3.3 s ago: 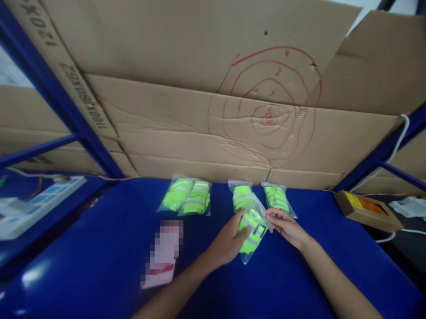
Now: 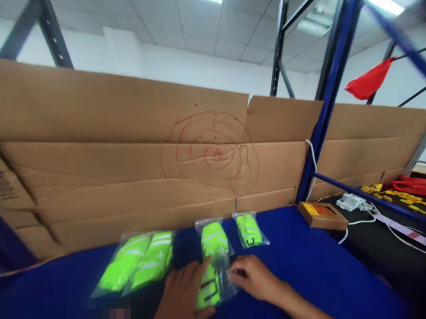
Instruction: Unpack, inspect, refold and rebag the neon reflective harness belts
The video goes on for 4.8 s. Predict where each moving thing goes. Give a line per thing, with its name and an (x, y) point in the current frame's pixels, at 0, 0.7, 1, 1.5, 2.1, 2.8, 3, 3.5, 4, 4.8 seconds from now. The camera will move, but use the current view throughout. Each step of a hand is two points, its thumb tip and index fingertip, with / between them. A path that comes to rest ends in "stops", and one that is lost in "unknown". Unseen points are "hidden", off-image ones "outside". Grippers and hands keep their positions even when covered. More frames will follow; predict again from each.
neon reflective harness belt: (206, 276) (216, 282) (219, 289) (225, 281) (230, 270) (235, 285) (234, 283) (237, 297) (235, 276) (230, 301)
clear plastic zip bag: (214, 283) (219, 275) (219, 285) (225, 280) (230, 270) (235, 283) (229, 280) (215, 308) outside outside
right hand: (229, 276)/(229, 282) (229, 289)/(228, 280) (225, 309)/(225, 302) (229, 298)/(226, 275) (238, 281)/(236, 270) (245, 294)/(241, 281) (244, 293)/(238, 280) (246, 295)/(245, 289) (243, 265)/(244, 266) (236, 277)/(233, 291)

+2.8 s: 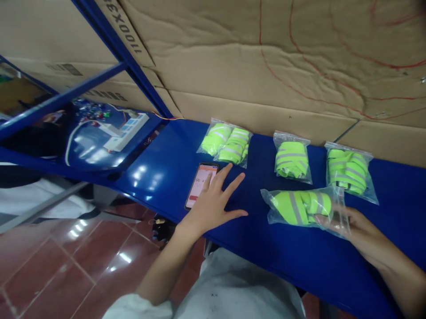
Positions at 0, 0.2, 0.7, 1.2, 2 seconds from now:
neon reflective harness belt: (301, 206) (303, 206) (302, 217) (305, 202) (298, 219)
clear plastic zip bag: (306, 208) (308, 208) (288, 219) (167, 152) (176, 157)
left hand: (249, 216)/(245, 175) (283, 253)/(287, 199) (256, 223)/(272, 205) (178, 169)/(151, 149) (305, 238)/(303, 206)
right hand: (315, 223)/(307, 207) (315, 223)/(306, 206) (318, 227)/(313, 218) (324, 202)/(321, 201) (317, 210)/(299, 211)

